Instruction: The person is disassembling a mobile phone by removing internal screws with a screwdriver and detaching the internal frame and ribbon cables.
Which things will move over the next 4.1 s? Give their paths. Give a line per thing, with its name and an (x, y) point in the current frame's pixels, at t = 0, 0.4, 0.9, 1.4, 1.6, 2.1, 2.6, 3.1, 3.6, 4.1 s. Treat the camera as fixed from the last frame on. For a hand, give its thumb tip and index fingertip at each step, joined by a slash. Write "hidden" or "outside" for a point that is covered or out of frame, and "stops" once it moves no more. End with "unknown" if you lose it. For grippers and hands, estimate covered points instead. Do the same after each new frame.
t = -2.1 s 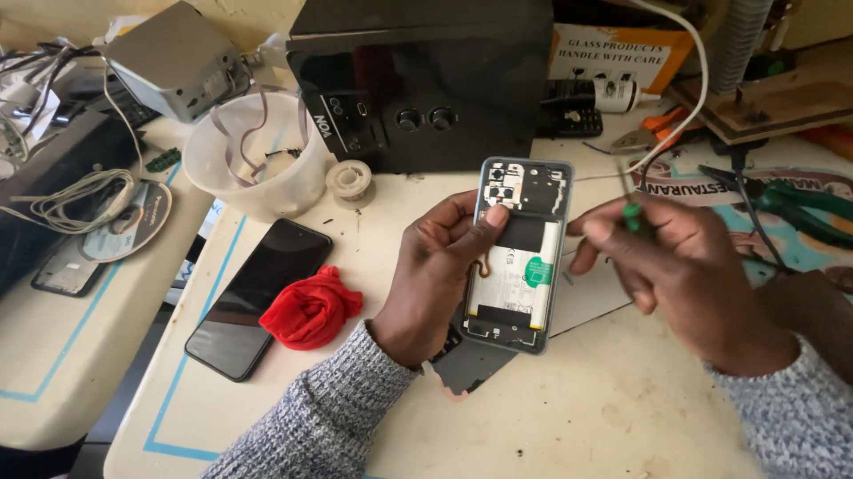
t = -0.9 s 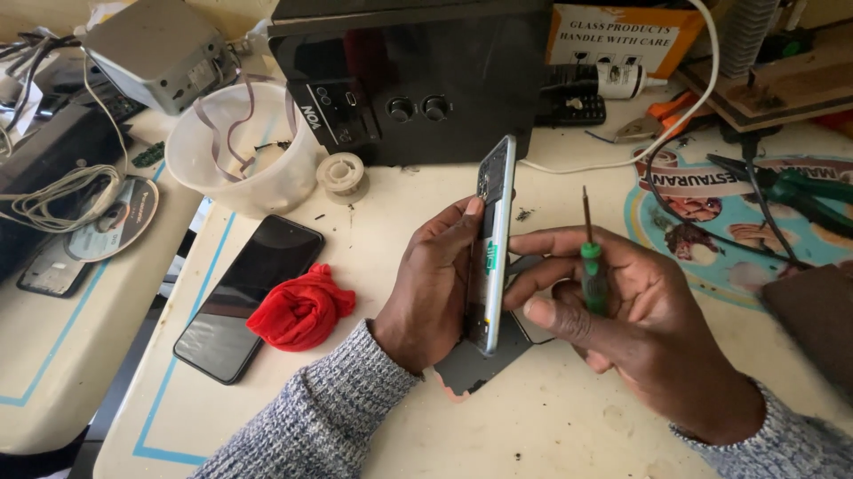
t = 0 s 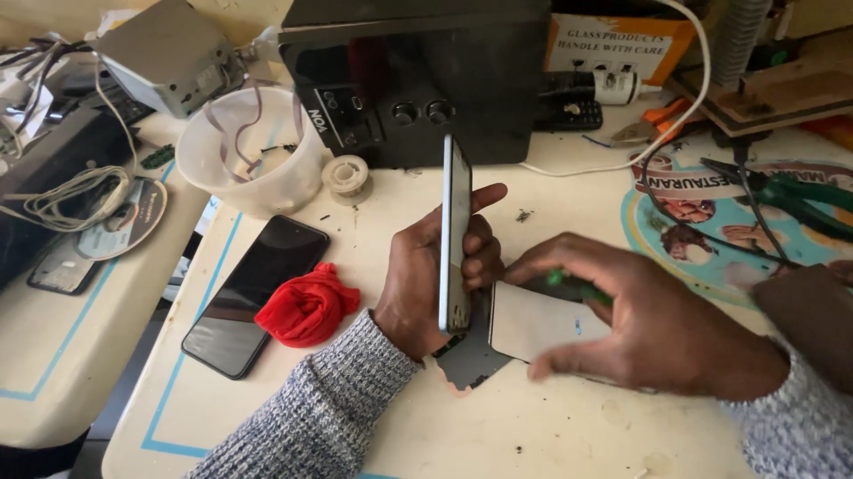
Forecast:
opened phone body: (454, 233) (449, 233) (493, 242) (481, 222) (524, 195) (533, 301) (536, 298) (535, 312) stops
white-backed phone screen panel: (549, 326) (554, 314) (552, 267) (553, 247) (554, 238) (556, 212) (559, 183) (553, 191) stops
green-handled screwdriver: (566, 283) (548, 301) (590, 283) (578, 280) (673, 209) (678, 215) (670, 242) (665, 272) (665, 279) (661, 288)
left hand: (469, 218)/(504, 192) (457, 211)/(503, 188) (472, 197)/(489, 221) (443, 187)/(444, 190) (422, 151)/(491, 167) (540, 241)/(605, 284) (574, 287)/(549, 266) (572, 304)/(541, 284) stops
right hand: (525, 375)/(504, 285) (542, 348)/(500, 279) (582, 271)/(568, 259) (523, 287)/(529, 287) (614, 221)/(598, 239) (615, 233)/(594, 232) (611, 264)/(657, 229) (621, 267)/(658, 255) (617, 263)/(644, 266) (613, 268)/(646, 274)

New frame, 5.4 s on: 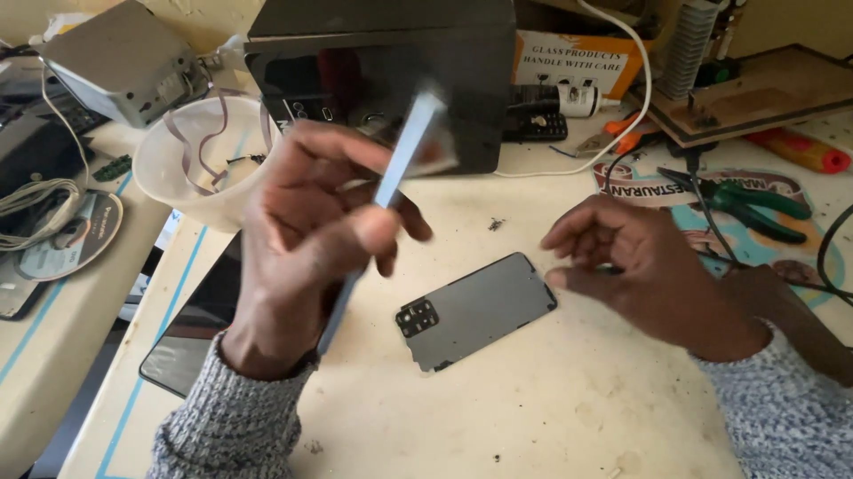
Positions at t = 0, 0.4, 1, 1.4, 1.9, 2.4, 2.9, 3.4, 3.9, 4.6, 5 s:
opened phone body: (384, 206) (401, 208) (387, 201) (383, 198) (370, 192) (476, 274) (683, 397) (610, 365) stops
white-backed phone screen panel: (429, 149) (387, 137) (360, 134) (354, 132) (336, 123) (425, 188) (646, 284) (668, 284) stops
grey phone back cover: (477, 311) (477, 311) (477, 311) (477, 311) (473, 311) (687, 129) (822, 70) (592, 222) (488, 275) (434, 246) (447, 273)
green-handled screwdriver: hidden (579, 265) hidden hidden hidden hidden (772, 241) (696, 257) (606, 276) (560, 296) (536, 306)
left hand: (390, 228)/(378, 172) (416, 197)/(377, 165) (399, 185)/(360, 162) (391, 180)/(355, 160) (389, 181)/(342, 151) (533, 335)/(469, 237) (673, 447)/(709, 373) (538, 252)/(494, 225) (478, 233)/(445, 207) (426, 199)/(401, 177) (463, 218)/(434, 207)
right hand: (549, 278)/(551, 252) (538, 271)/(529, 268) (521, 233)/(522, 234) (519, 221)/(499, 219) (497, 339)/(461, 271) (711, 143)/(722, 152) (845, 99)/(840, 110) (619, 195)/(616, 197) (530, 266)/(520, 258) (486, 295)/(521, 292) (508, 232)/(494, 272)

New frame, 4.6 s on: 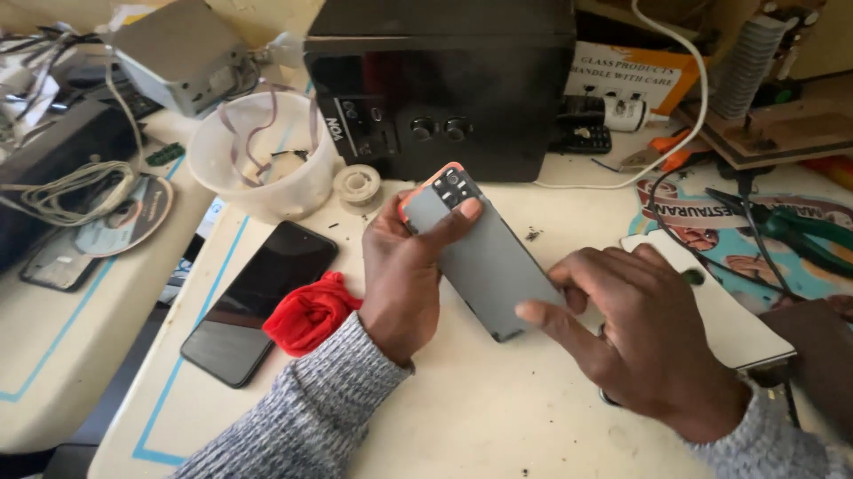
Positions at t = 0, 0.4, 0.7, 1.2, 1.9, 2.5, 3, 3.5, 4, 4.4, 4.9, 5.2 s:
grey phone back cover: (482, 253) (494, 281) (494, 282) (569, 276) (574, 240) (592, 264) (585, 271) (589, 276) (594, 265) (602, 261) (593, 263) (590, 265)
green-handled screwdriver: (608, 312) (582, 321) (582, 321) (582, 321) (582, 321) hidden hidden hidden hidden hidden hidden hidden
left hand: (473, 205)/(446, 182) (508, 226)/(477, 214) (510, 224)/(477, 217) (541, 281)/(541, 250) (528, 256)/(523, 201) (525, 266)/(531, 213) (520, 254)/(531, 210) (531, 252)/(547, 209) (524, 271)/(545, 215) (544, 286)/(528, 205) (536, 281)/(538, 222) (530, 282)/(533, 223)
right hand: (528, 305)/(562, 305) (553, 244)/(534, 283) (530, 263)/(529, 286) (588, 227)/(601, 209) (569, 235)/(542, 216) (564, 236)/(549, 244) (550, 240)/(538, 253) (551, 243)/(547, 245) (566, 238)/(555, 232) (571, 234)/(563, 231) (563, 239)/(557, 239) (559, 243)/(553, 243)

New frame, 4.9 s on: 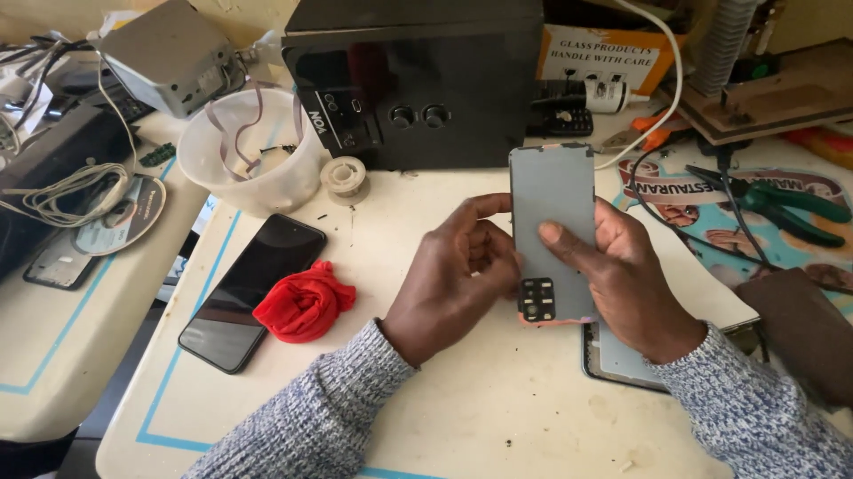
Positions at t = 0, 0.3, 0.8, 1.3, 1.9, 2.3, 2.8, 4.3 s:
grey phone back cover: (554, 234) (552, 236) (552, 237) (551, 237) (550, 238) (550, 234) (549, 236) (518, 268)
left hand: (514, 260)/(516, 203) (509, 261)/(512, 204) (507, 258)/(515, 206) (501, 249)/(512, 202) (498, 246)/(511, 206) (499, 252)/(512, 200) (495, 245)/(514, 201) (497, 213)/(511, 202)
right hand: (537, 217)/(534, 217) (533, 221)/(529, 222) (533, 224)/(533, 226) (534, 224)/(534, 222) (540, 233)/(529, 203) (541, 234)/(531, 202) (541, 235)/(531, 202) (551, 236)/(549, 235)

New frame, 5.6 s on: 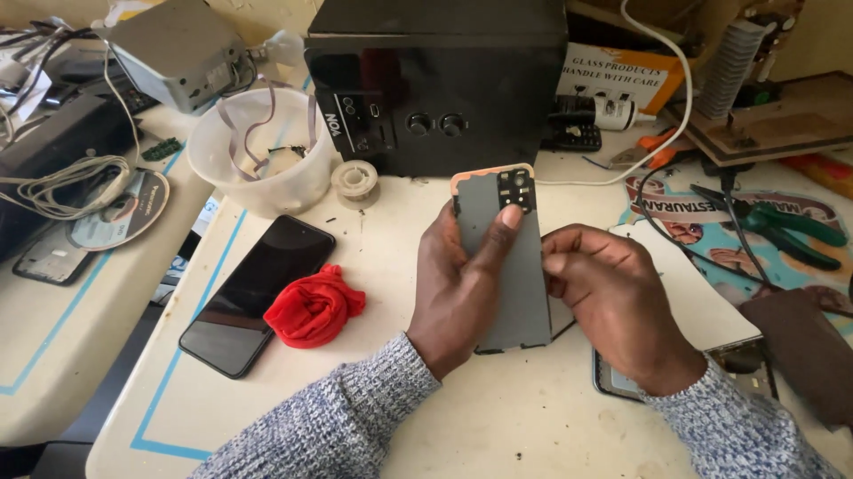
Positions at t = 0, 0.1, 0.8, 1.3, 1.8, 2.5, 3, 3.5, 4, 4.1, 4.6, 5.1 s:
grey phone back cover: (504, 259) (509, 259) (505, 254) (519, 249) (517, 244) (480, 225) (497, 243) (501, 249) (497, 247) (496, 250) (495, 251) (485, 245)
left hand: (514, 205)/(515, 203) (522, 211)/(519, 207) (516, 197)/(514, 196) (533, 188)/(527, 203) (534, 202)/(521, 229) (503, 188)/(485, 175) (527, 203)/(508, 201) (525, 201)/(508, 188) (516, 200)/(502, 184) (516, 201)/(502, 189) (513, 202)/(500, 190) (504, 198)/(489, 185)
right hand: (552, 258)/(535, 260) (554, 241)/(551, 264) (556, 259)/(531, 258) (576, 231)/(543, 239) (558, 258)/(549, 243) (562, 282)/(570, 295) (542, 245)/(533, 261) (547, 243)/(541, 258) (547, 241)/(541, 261) (543, 248)/(537, 257) (542, 251)/(535, 260) (536, 263)/(524, 250)

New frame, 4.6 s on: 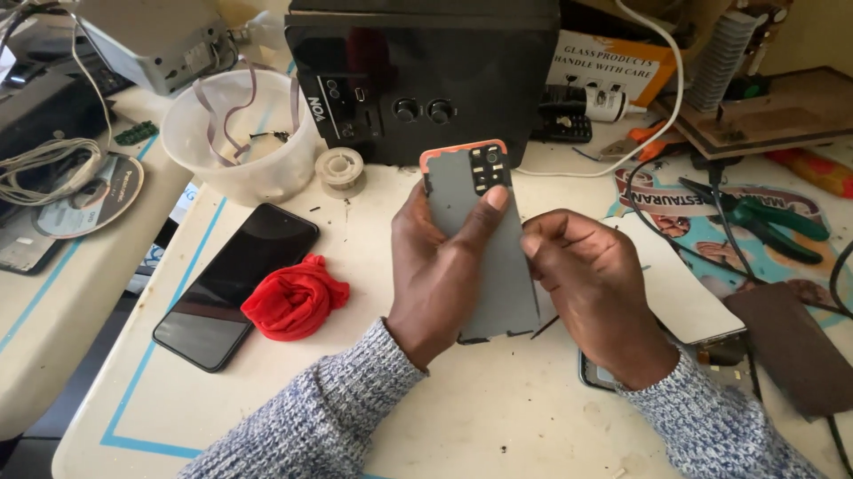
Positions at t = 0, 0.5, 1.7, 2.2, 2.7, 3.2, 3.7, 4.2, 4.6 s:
grey phone back cover: (481, 241) (472, 235) (466, 221) (452, 213) (443, 211) (465, 224) (469, 225) (468, 226) (462, 222)
left hand: (501, 190)/(487, 178) (491, 186)/(477, 172) (491, 181)/(472, 169) (473, 170)/(455, 145) (465, 162)/(449, 151) (489, 179)/(472, 164) (494, 183)/(474, 172) (490, 183)/(474, 164) (482, 178)/(465, 167)
right hand: (529, 241)/(522, 251) (523, 253)/(511, 240) (532, 274)/(540, 287) (549, 269)/(548, 281) (526, 260)/(551, 247) (514, 237)/(509, 260) (516, 243)/(513, 259) (515, 246)/(509, 260) (510, 237)/(507, 266)

